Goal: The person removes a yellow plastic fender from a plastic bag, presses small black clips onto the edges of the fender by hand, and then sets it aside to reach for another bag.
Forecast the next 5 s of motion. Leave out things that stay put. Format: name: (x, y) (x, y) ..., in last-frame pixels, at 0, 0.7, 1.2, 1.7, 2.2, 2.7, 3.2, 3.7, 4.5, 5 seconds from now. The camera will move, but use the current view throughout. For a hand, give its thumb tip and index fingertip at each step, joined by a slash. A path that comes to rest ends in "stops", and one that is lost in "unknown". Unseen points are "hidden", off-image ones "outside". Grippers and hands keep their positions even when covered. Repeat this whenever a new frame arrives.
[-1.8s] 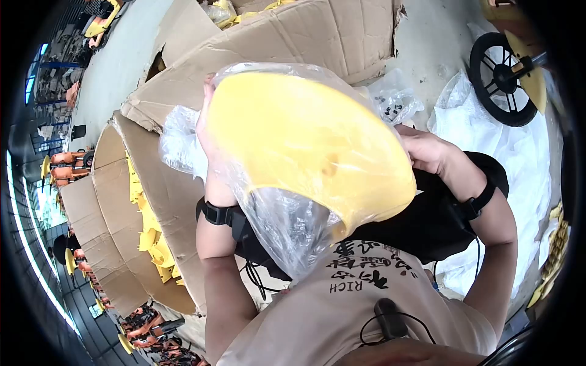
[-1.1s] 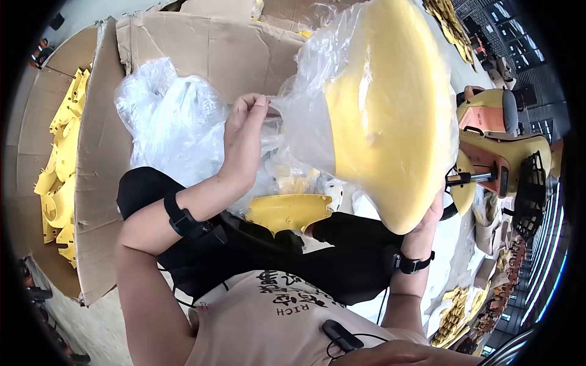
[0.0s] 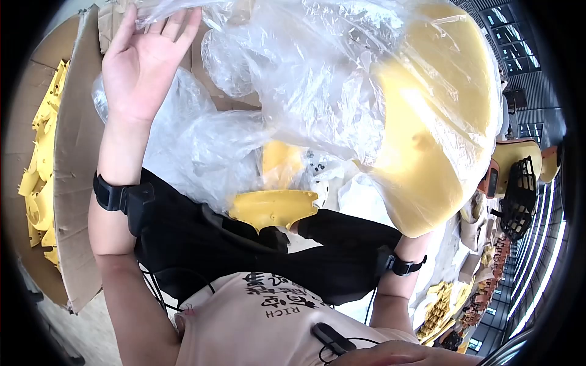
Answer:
yellow plastic fender: (435, 124) (448, 126) (374, 127) (443, 136) (434, 139) (383, 137) (362, 137) (395, 128) (328, 83) (311, 84)
clear plastic bag: (348, 91) (388, 110) (331, 122) (356, 113) (395, 135) (350, 142) (332, 138) (352, 122) (322, 97) (216, 84)
left hand: (135, 10)/outside (271, 112)/(283, 97) (274, 163)/(288, 115) (245, 93)/(258, 96) (299, 124)/(308, 125) (312, 144)/(316, 126) (323, 149)/(334, 124) (304, 113)/(294, 91) (251, 67)/(293, 65) (279, 129)/(286, 118)
right hand: (442, 171)/(427, 155) (445, 170)/(430, 157) (428, 173)/(414, 179) (451, 190)/(446, 170) (447, 192)/(441, 171) (433, 182)/(418, 162) (412, 172)/(397, 159) (431, 172)/(416, 155) (452, 155)/(440, 165) (440, 146)/(421, 140)

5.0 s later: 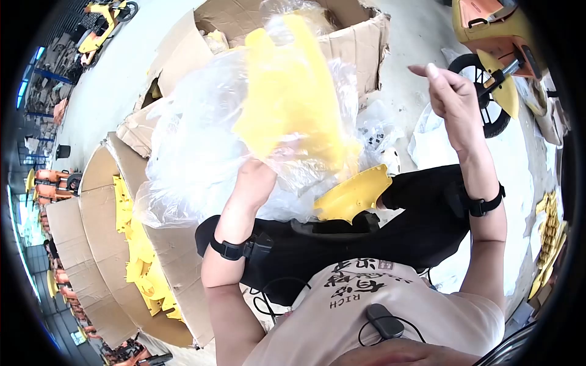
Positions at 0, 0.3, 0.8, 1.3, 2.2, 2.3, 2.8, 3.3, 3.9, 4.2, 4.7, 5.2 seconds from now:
yellow plastic fender: (288, 96) (332, 125) (257, 97) (142, 119) (258, 109) (258, 100) (276, 113) (364, 171) (353, 151) (327, 146) (327, 146) (334, 152)
clear plastic bag: (247, 124) (270, 133) (345, 84) (309, 94) (452, 129) (469, 138) (465, 147) stops
left hand: (286, 145)/(290, 132) (317, 176)/(317, 154) (221, 131)/(239, 102) (179, 131)/(176, 110) (199, 128)/(224, 103) (194, 122)/(223, 96) (287, 136)/(290, 117) (339, 213)/(349, 210) (317, 172)/(302, 118) (293, 150)/(299, 128) (301, 149)/(302, 131) (313, 158)/(311, 137)
right hand: (429, 67)/(414, 72) (386, 78)/(375, 86) (426, 106)/(440, 118) (443, 109)/(444, 119) (505, 123)/(506, 124) (519, 168)/(520, 170) (529, 194)/(528, 199) (402, 130)/(411, 140) (369, 134)/(362, 136) (382, 121)/(362, 126) (383, 133)/(366, 127) (383, 130)/(377, 137)

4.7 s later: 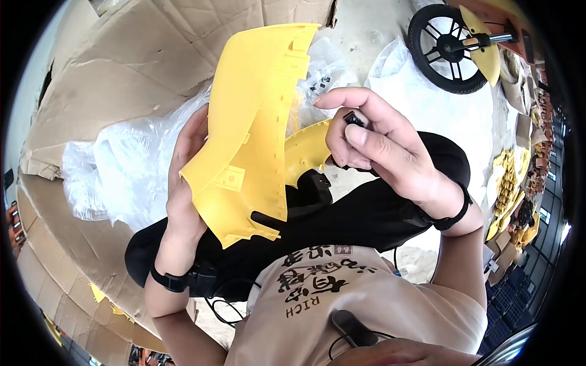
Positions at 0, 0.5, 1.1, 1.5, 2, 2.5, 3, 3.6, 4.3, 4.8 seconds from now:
yellow plastic fender: (252, 133) (264, 139) (262, 141) (269, 146) (269, 146) (268, 142) (280, 140) (283, 142) (297, 159) (271, 144)
small black clip: (353, 119) (358, 111) (352, 110) (351, 112) (350, 114) (347, 109) (350, 108) (349, 115) (358, 120) (314, 79)
left hand: (204, 156)/(209, 107) (228, 168)/(226, 113) (223, 155)/(228, 111) (233, 171)/(233, 115) (232, 164)/(229, 117) (233, 157)/(232, 116) (258, 184)/(245, 120) (259, 178)/(251, 121) (275, 198)/(268, 131) (250, 173)/(239, 109)
right hand: (358, 123)/(323, 106) (359, 118)/(343, 123) (356, 113)/(333, 107) (370, 94)/(352, 131) (356, 118)/(331, 113) (362, 113)/(337, 113) (360, 114)/(341, 120) (358, 120)/(346, 125) (376, 117)/(350, 132) (359, 105)/(322, 110)

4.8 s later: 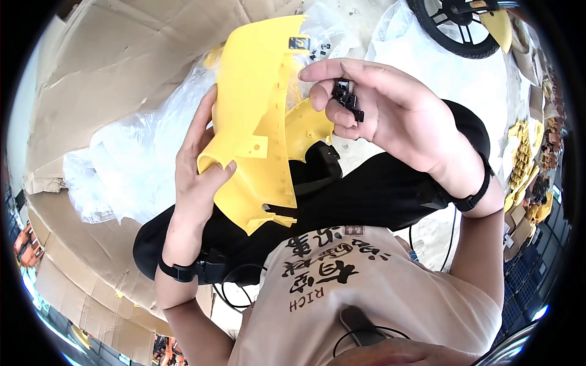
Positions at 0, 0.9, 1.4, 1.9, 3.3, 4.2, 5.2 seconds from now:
yellow plastic fender: (256, 124) (242, 121) (243, 122) (250, 117) (294, 125) (271, 120) (248, 135)
small black clip: (299, 43) (279, 28) (280, 29) (300, 36) (358, 83) (334, 44) hidden
small black clip: (342, 91) (309, 121) (301, 143) (296, 144) (302, 175) (293, 167) (261, 123)
left hand: (235, 159)/(218, 89) (229, 154)/(203, 91) (230, 152)/(204, 92) (243, 153)/(204, 95) (269, 164)/(256, 102) (269, 154)/(227, 94) (236, 149)/(208, 94)
right hand: (351, 67)/(307, 78) (315, 118)/(283, 97) (313, 138)/(293, 128) (303, 142)/(291, 136) (309, 178)/(310, 176) (304, 167)/(310, 178) (325, 109)/(282, 101)

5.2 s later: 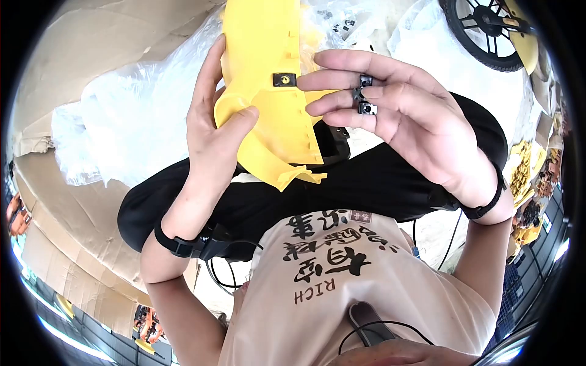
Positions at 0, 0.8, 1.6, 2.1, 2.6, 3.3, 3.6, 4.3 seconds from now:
yellow plastic fender: (267, 91) (283, 101) (284, 111) (284, 125) (290, 132) (293, 136) stops
small black clip: hidden hidden hidden (284, 20) (293, 29) (303, 30) (304, 31) hidden
small black clip: (285, 81) (274, 79) (265, 59) (263, 54) (276, 53) (285, 57) stops
small black clip: (364, 82) (357, 85) (333, 107) (347, 117) (323, 131) (314, 144) (314, 149) (307, 153)
left hand: (251, 106)/(226, 40) (263, 103)/(249, 49) (261, 94)/(259, 67) (252, 89)/(272, 93) (257, 88)/(277, 97) (264, 94)/(284, 101) (263, 95)/(285, 103) (261, 101)/(283, 106)
right hand: (379, 73)/(322, 56) (373, 71)/(324, 64) (341, 106)/(327, 99) (369, 106)/(338, 100) (335, 129)/(319, 117) (327, 145)/(312, 134) (325, 149)/(314, 137) (318, 155)/(320, 151)

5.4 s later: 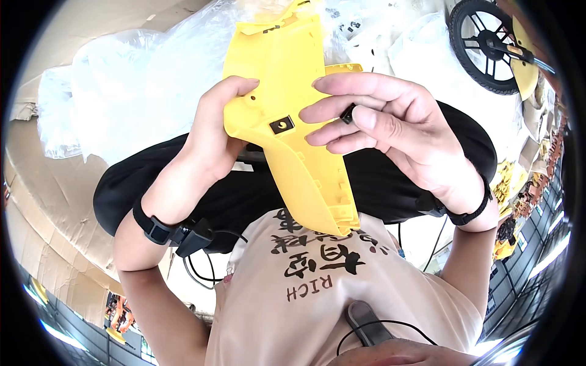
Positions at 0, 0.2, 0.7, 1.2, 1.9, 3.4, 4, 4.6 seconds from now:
yellow plastic fender: (288, 119) (287, 117) (276, 101) (258, 92) (260, 93) (260, 98) (293, 128) hidden
small black clip: (271, 29) (266, 27) (243, 16) hidden hidden hidden hidden hidden
small black clip: (281, 124) (276, 121) (261, 90) (235, 81) (240, 85) (242, 80) (73, 179) hidden
small black clip: (349, 114) (353, 115) (352, 118) (349, 149) (335, 158) (312, 174) (380, 178) hidden
left hand: (252, 75)/(273, 82) (248, 73)/(270, 80) (226, 58)/(253, 64) (203, 49)/(227, 49) (207, 50)/(231, 50) (202, 57)/(228, 50) (236, 95)/(264, 73) (34, 268)/(22, 237)
right hand: (364, 105)/(321, 82) (366, 99)/(326, 86) (363, 113)/(330, 101) (360, 140)/(344, 119) (347, 156)/(343, 138) (326, 166)/(314, 160) (485, 44)/(451, 27) (482, 26)/(450, 9)

